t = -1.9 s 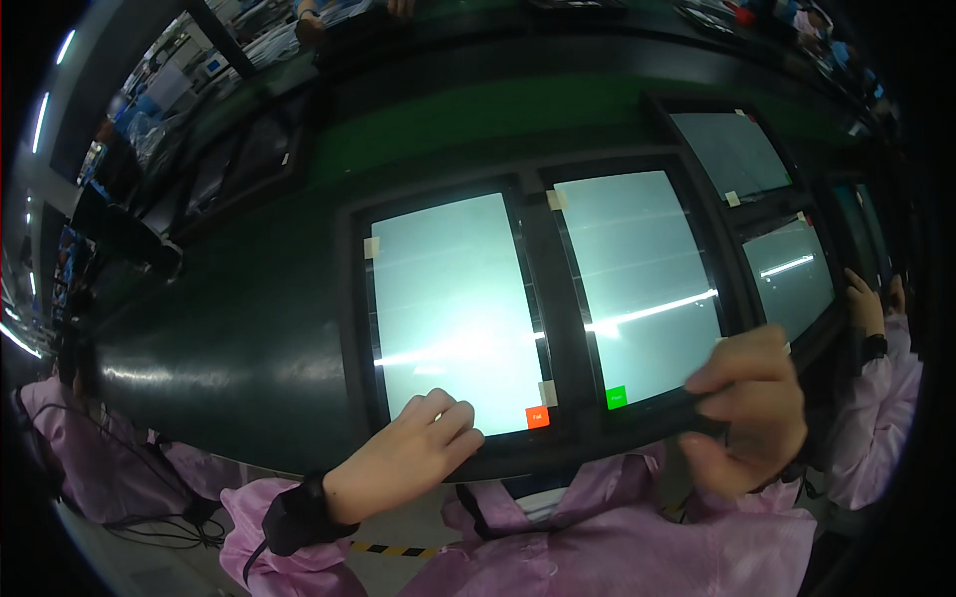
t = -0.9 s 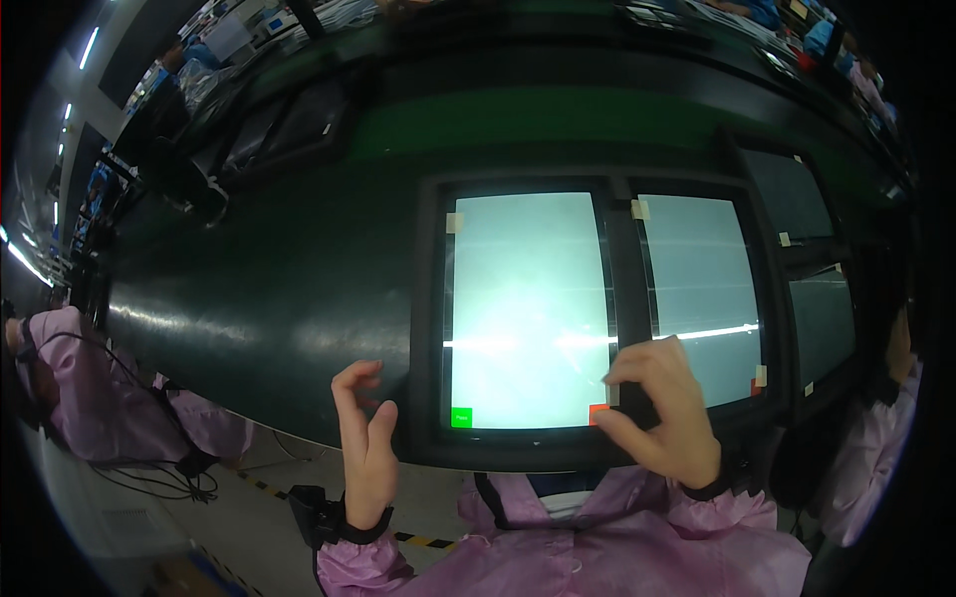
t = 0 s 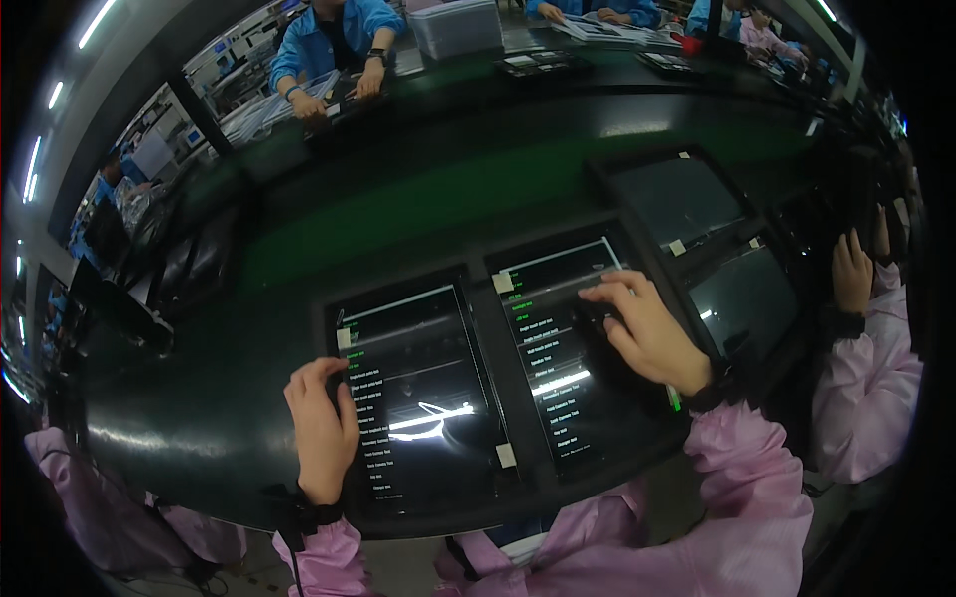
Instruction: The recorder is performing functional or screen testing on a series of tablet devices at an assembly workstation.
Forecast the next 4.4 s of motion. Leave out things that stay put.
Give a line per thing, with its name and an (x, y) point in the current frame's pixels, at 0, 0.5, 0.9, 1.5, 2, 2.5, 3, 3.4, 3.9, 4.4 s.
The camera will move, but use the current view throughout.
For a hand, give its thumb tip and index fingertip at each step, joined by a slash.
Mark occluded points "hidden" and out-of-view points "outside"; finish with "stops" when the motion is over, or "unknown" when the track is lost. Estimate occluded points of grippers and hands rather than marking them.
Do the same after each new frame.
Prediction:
left hand: (338, 392)/(333, 364) (336, 395)/(341, 369) (321, 362)/(319, 330) (334, 355)/(335, 323) (386, 429)/(393, 397) (449, 507)/(475, 465) (462, 519)/(477, 482) (398, 455)/(402, 417) (398, 328)/(415, 292) (382, 380)/(397, 345)
right hand: (610, 326)/(593, 297) (611, 332)/(593, 310) (580, 291)/(559, 266) (540, 298)/(520, 277) (594, 340)/(573, 318) (677, 413)/(649, 381) (685, 432)/(663, 394) (697, 373)/(678, 339) (618, 272)/(605, 244) (619, 334)/(599, 307)

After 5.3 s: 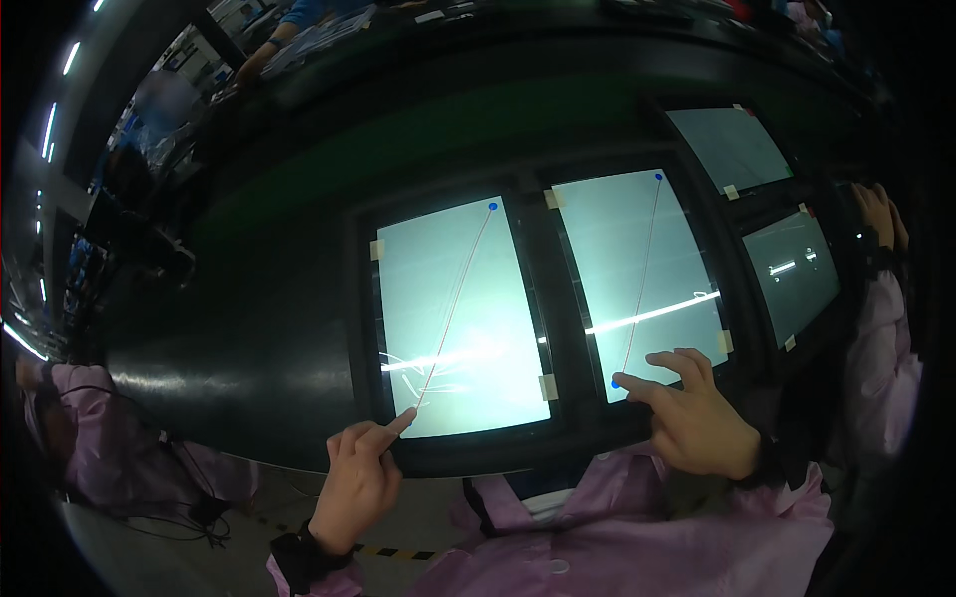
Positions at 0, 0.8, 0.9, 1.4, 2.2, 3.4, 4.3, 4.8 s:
left hand: (385, 459)/(410, 414) (368, 360)/(354, 322) (371, 359)/(359, 318) (374, 313)/(371, 262) (363, 277)/(362, 238) (486, 468)/(485, 418) (504, 439)/(514, 379) (471, 294)/(477, 243)
right hand: (655, 425)/(627, 381) (674, 281)/(658, 242) (673, 279)/(653, 242) (673, 229)/(654, 187) (676, 201)/(666, 181) (637, 436)/(631, 389) (627, 411)/(614, 364) (606, 270)/(591, 228)

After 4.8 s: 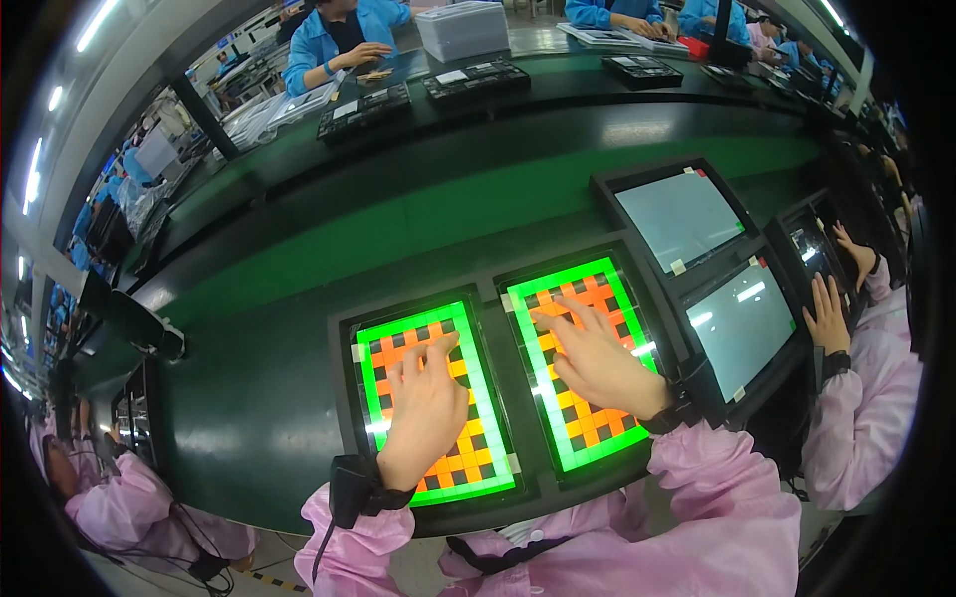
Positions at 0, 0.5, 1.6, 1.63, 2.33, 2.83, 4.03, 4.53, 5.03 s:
left hand: (446, 385)/(448, 342) (447, 414)/(442, 370) (417, 484)/(400, 444) (417, 485)/(401, 445) (372, 396)/(371, 359) (404, 501)/(405, 453) (451, 505)/(465, 458) (442, 499)/(455, 475) (428, 499)/(427, 483)
right hand: (562, 357)/(548, 320) (567, 371)/(560, 340) (639, 421)/(631, 380) (644, 421)/(636, 380) (655, 386)/(641, 351) (585, 350)/(571, 317) (625, 322)/(609, 282) (650, 444)/(629, 406) (661, 399)/(647, 375)

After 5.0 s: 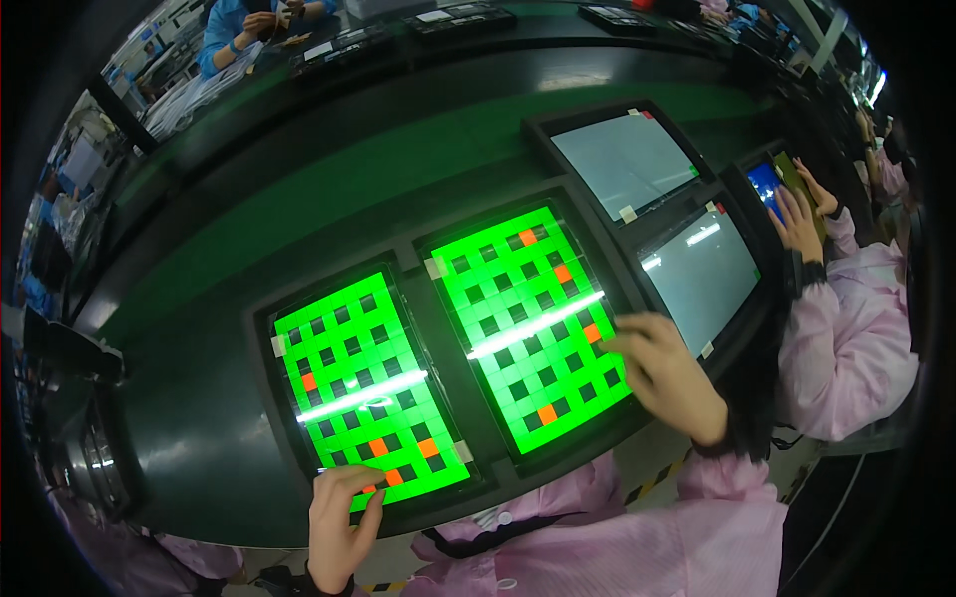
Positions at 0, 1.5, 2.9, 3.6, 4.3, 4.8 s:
black foam tray holding two tablets: (451, 358) (451, 358) (454, 375) (401, 287) (357, 235) (357, 235)
black foam tray holding two tablets: (666, 213) (666, 213) (666, 213) (666, 213) (734, 284) (707, 313)
left hand: (383, 502)/(377, 486) (388, 495)/(384, 459) (337, 425)/(299, 394) (436, 373)/(405, 331) (668, 457)/(680, 439) (604, 484)/(605, 456)
right hand: (623, 365)/(605, 340) (664, 375)/(665, 341) (635, 356)/(645, 306) (675, 365)/(695, 324) (753, 399)/(762, 387) (759, 377)/(759, 368)

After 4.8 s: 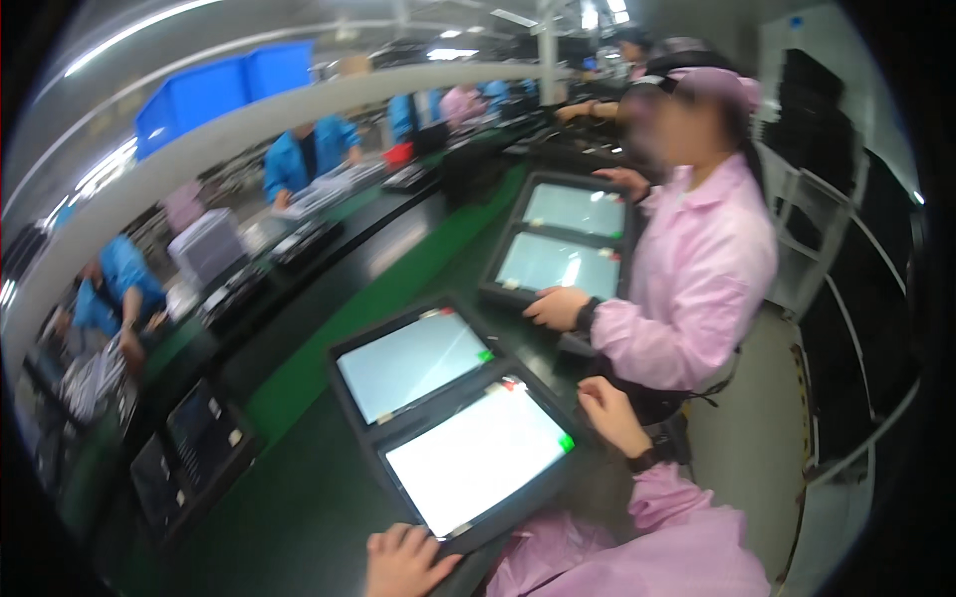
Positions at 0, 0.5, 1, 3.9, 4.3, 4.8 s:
black foam tray holding two tablets: (445, 406) (362, 503) stops
left hand: (453, 560)/(437, 541) (269, 553)/(250, 538) outside/(371, 594) unknown
right hand: (582, 396)/(582, 388) (495, 518)/(482, 497) (487, 495)/(468, 478) (509, 233)/(503, 219) (528, 237)/(524, 220) (675, 425)/(650, 368)

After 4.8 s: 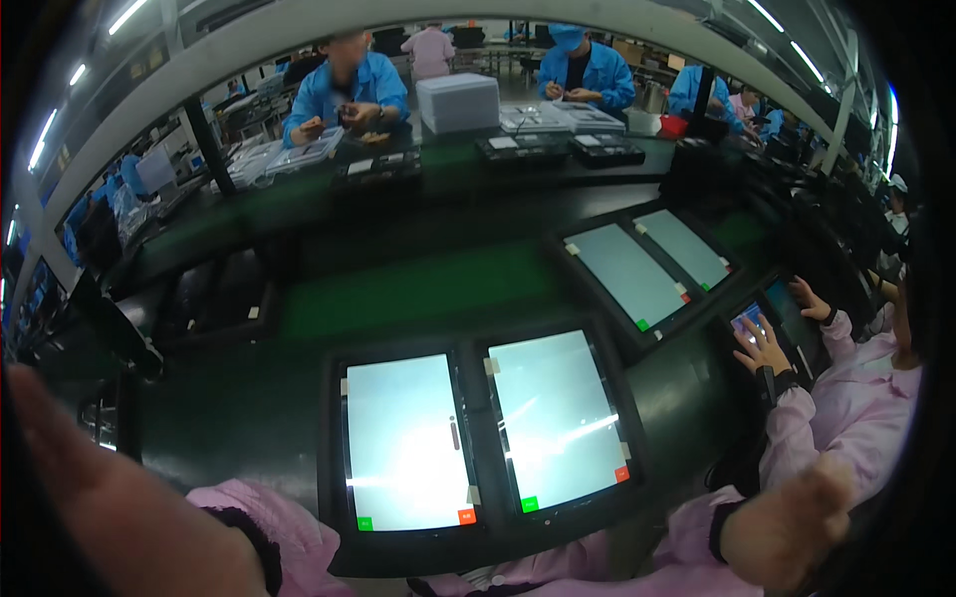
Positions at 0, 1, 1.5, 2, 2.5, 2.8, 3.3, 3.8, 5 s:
right hand: (793, 582)/(832, 534) (568, 508)/(575, 479) (575, 502)/(574, 492) (611, 494)/(605, 476) (595, 505)/(597, 491) (590, 504)/(591, 491) (600, 507)/(604, 495) (581, 518)/(573, 510) (598, 429)/(589, 402)

